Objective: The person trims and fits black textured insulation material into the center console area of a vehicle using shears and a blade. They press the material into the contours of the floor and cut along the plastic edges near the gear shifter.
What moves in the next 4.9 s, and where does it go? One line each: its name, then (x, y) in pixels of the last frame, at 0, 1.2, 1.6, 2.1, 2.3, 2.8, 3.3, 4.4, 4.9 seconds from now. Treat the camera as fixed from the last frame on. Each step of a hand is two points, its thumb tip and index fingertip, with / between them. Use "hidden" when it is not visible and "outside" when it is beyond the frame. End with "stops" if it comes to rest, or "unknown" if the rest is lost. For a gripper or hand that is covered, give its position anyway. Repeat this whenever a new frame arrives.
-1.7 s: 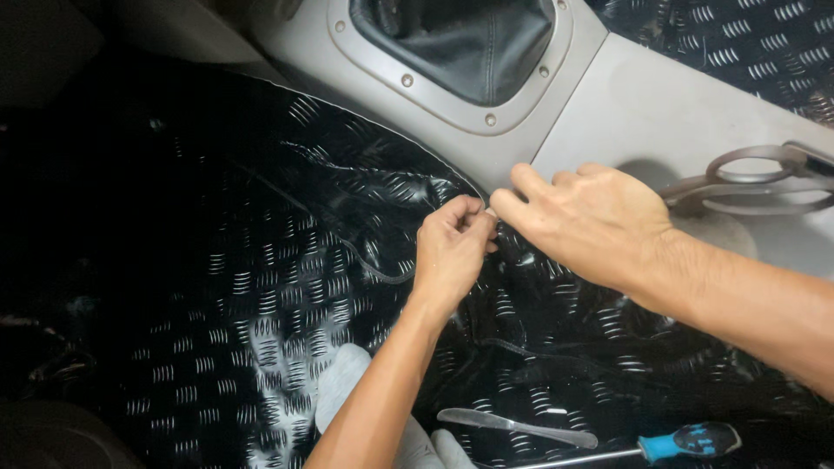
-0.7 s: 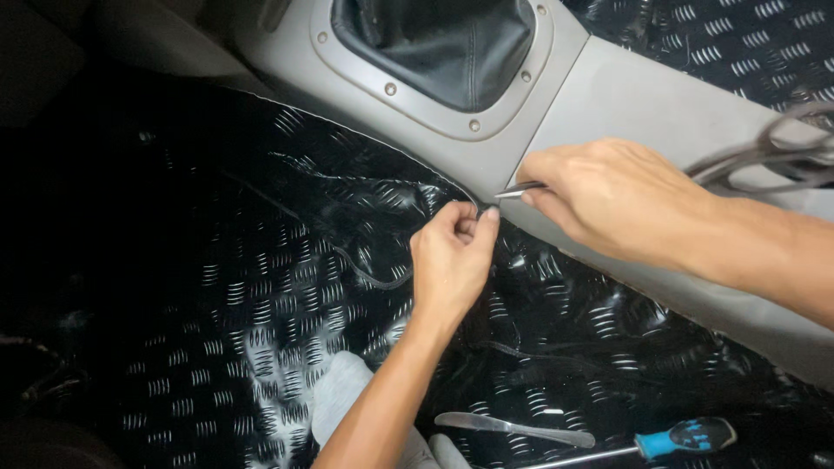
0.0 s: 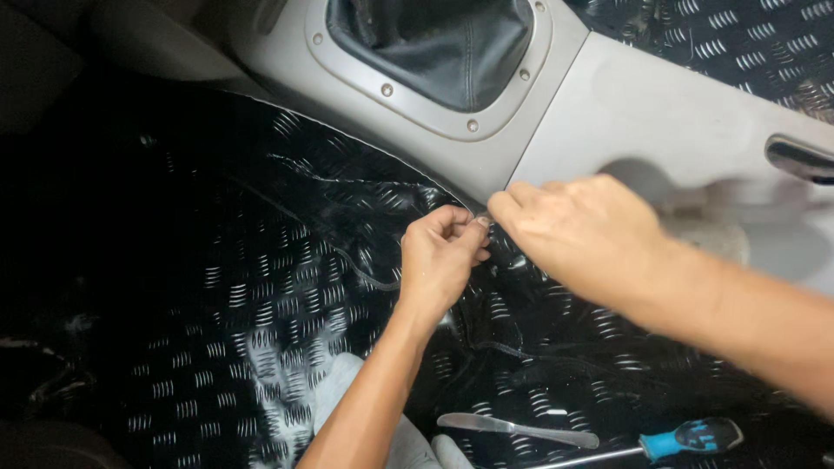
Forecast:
large metal shears: (691, 206) (421, 145) (416, 156) (418, 136) (495, 85) (441, 127) (421, 153) (439, 131) (430, 138)
left hand: (485, 217)/(483, 224) (481, 224)/(475, 228) (483, 220)/(474, 220) (482, 227)/(482, 229) (478, 226)/(480, 229) (488, 228)/(482, 234) (489, 230)/(483, 240) (479, 193)/(473, 172) (482, 216)/(478, 211)
right hand: (530, 224)/(522, 210) (474, 231)/(475, 206) (481, 234)/(481, 213) (495, 232)/(493, 217) (504, 212)/(509, 198) (482, 214)/(480, 195) (480, 221)/(478, 202) (485, 231)/(482, 212) (484, 245)/(485, 226)

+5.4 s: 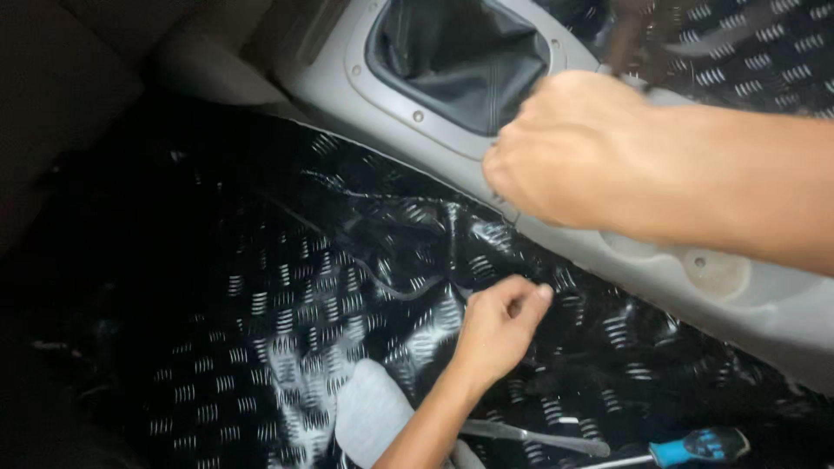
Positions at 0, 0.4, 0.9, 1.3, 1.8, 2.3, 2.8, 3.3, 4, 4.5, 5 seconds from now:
large metal shears: (625, 65) (543, 298) (534, 391) (573, 399) stops
black diamond-textured floor mat: (367, 297) (373, 294) (382, 295) (382, 293) (376, 286) (375, 290) (379, 294) (378, 294) (379, 298) (383, 293) (388, 298)
left hand: (541, 289)/(531, 301) (485, 257)/(495, 223) (477, 241)/(502, 212) (491, 270)/(509, 237) (478, 276)/(500, 233) (475, 257)/(505, 219) (485, 252)/(504, 224) (492, 259)/(508, 223) (506, 243)/(500, 222) (516, 246)/(497, 237) (507, 280)/(491, 267)
right hand: (535, 184)/(540, 175) (547, 313)/(550, 296) (534, 384)/(534, 360) (576, 267)/(611, 236) (590, 267)/(640, 253) (588, 269)/(635, 257) (583, 268)/(632, 253) (579, 269)/(632, 257) (581, 267)/(638, 257) (582, 267)/(633, 258) (592, 252)/(602, 225)

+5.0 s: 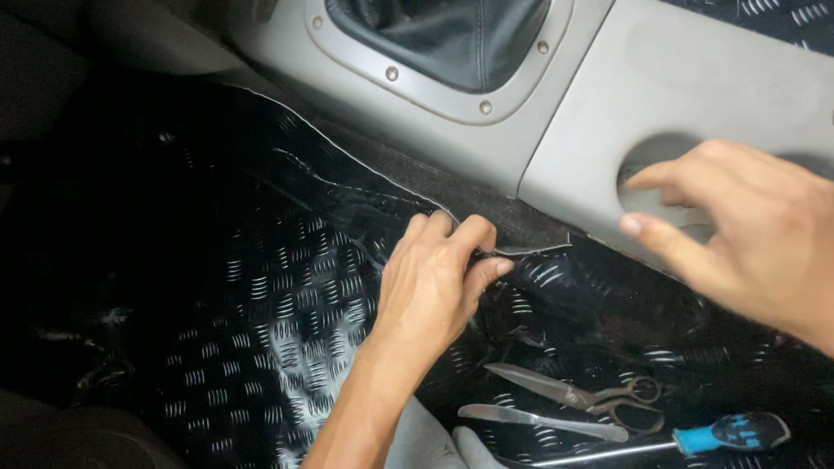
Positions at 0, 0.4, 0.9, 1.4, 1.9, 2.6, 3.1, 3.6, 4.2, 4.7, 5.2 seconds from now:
large metal shears: (579, 397) (579, 397) (579, 397) (579, 397) (583, 406) (593, 417) (595, 429) (637, 358) (717, 278) (659, 202) (628, 206)
left hand: (504, 263)/(485, 248) (501, 255)/(483, 249) (498, 248)/(481, 266) (486, 270)/(477, 248) (501, 271)/(486, 221) (485, 283)/(466, 270) (485, 293)/(481, 300) (489, 308)/(534, 285) (562, 333)/(565, 318) (596, 321)/(625, 236) (582, 310)/(597, 249)
right hand: (609, 233)/(626, 199) (541, 264)/(543, 254) (571, 359)/(566, 335) (594, 456)/(573, 414) (631, 440)/(610, 393) (613, 438)/(603, 390) (625, 453)/(633, 432) (664, 405)/(660, 336) (796, 388)/(775, 286) (781, 267)/(724, 167) (742, 267)/(694, 171)

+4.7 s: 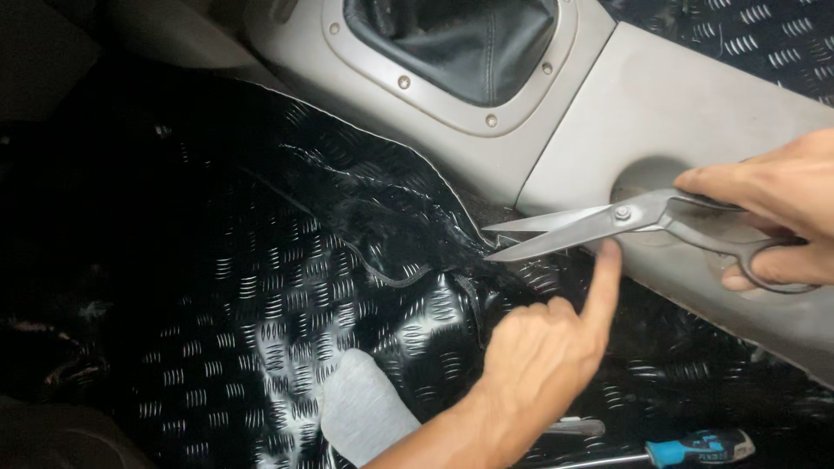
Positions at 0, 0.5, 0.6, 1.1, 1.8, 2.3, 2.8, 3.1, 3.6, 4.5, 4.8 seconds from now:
large metal shears: (632, 215) (607, 219) (605, 214) (590, 209) (584, 208) (597, 237) (586, 264) (588, 255) (573, 265) (548, 288) (545, 289)
left hand: (578, 327)/(604, 247) (565, 317)/(579, 260) (564, 318)/(578, 261) (561, 320)/(574, 265) (561, 318)/(571, 265) (562, 327)/(579, 277) (487, 299)/(471, 272) (479, 295)/(451, 246) (478, 294)/(449, 246) (477, 292)/(451, 238) (475, 290)/(450, 237)
right hand: (743, 279)/(691, 189) (708, 278)/(665, 191) (705, 277)/(660, 189) (696, 265)/(648, 176) (705, 251)/(636, 171) (691, 309)/(648, 221) (651, 349)/(646, 261) (647, 341)/(636, 261) (618, 351)/(621, 272) (555, 371)/(583, 303) (547, 371)/(569, 301)

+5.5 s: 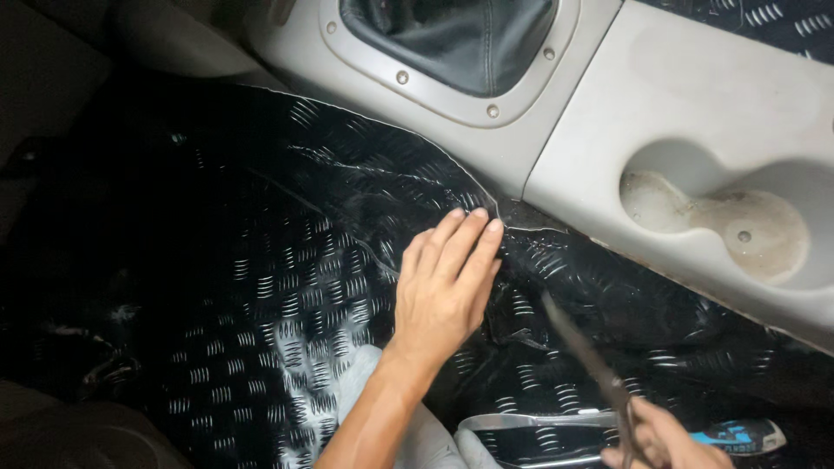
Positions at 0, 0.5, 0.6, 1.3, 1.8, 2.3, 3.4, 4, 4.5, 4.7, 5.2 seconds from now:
large metal shears: (607, 380) (589, 408) (576, 402) (557, 415) stops
left hand: (494, 261)/(495, 221) (498, 261)/(516, 220) (497, 264)/(515, 220) (507, 261)/(512, 218) (516, 262)/(514, 227) (534, 291)/(555, 256) (555, 305)/(544, 254) (555, 300)/(536, 219) (557, 293)/(555, 219) (560, 289)/(559, 214) (554, 294)/(551, 226)
right hand: (606, 447)/(631, 397) (604, 454)/(602, 422) (587, 430)/(590, 395) (526, 283)/(537, 231) (536, 283)/(546, 243) (594, 243)/(636, 217) (602, 245)/(638, 232) (627, 237)/(646, 226) (636, 232)/(672, 223) (632, 225)/(663, 213) (614, 230)/(643, 209)

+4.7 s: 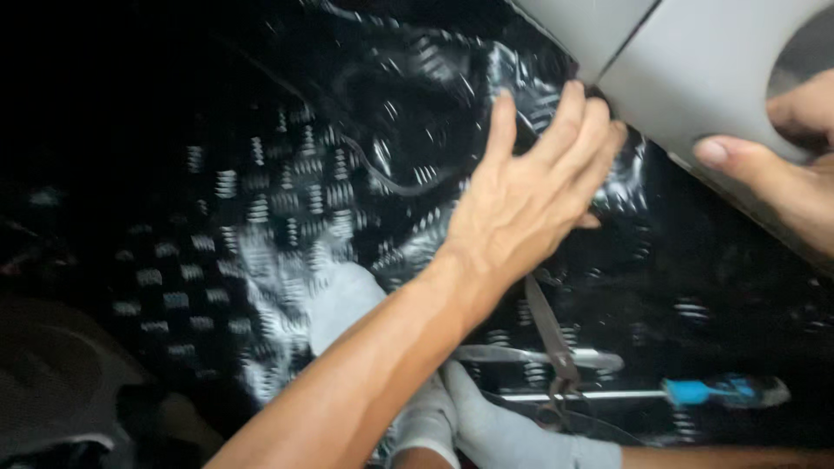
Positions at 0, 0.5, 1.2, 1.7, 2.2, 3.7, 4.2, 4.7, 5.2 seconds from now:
black diamond-textured floor mat: (349, 193) (356, 195) (347, 194) (354, 200) (354, 199) (357, 204) (436, 230) stops
left hand: (584, 223)/(608, 123) (575, 228)/(594, 138) (565, 201)/(601, 145) (568, 220)/(599, 174) (578, 214)/(601, 168) (571, 136)/(532, 137) unknown
right hand: (689, 152)/(729, 139) (675, 151)/(720, 125) (678, 159)/(726, 136) (661, 168)/(717, 145) (652, 162)/(711, 145) (667, 172)/(751, 158) (710, 161)/(777, 132) (702, 141)/(766, 109) (591, 338)/(596, 304)

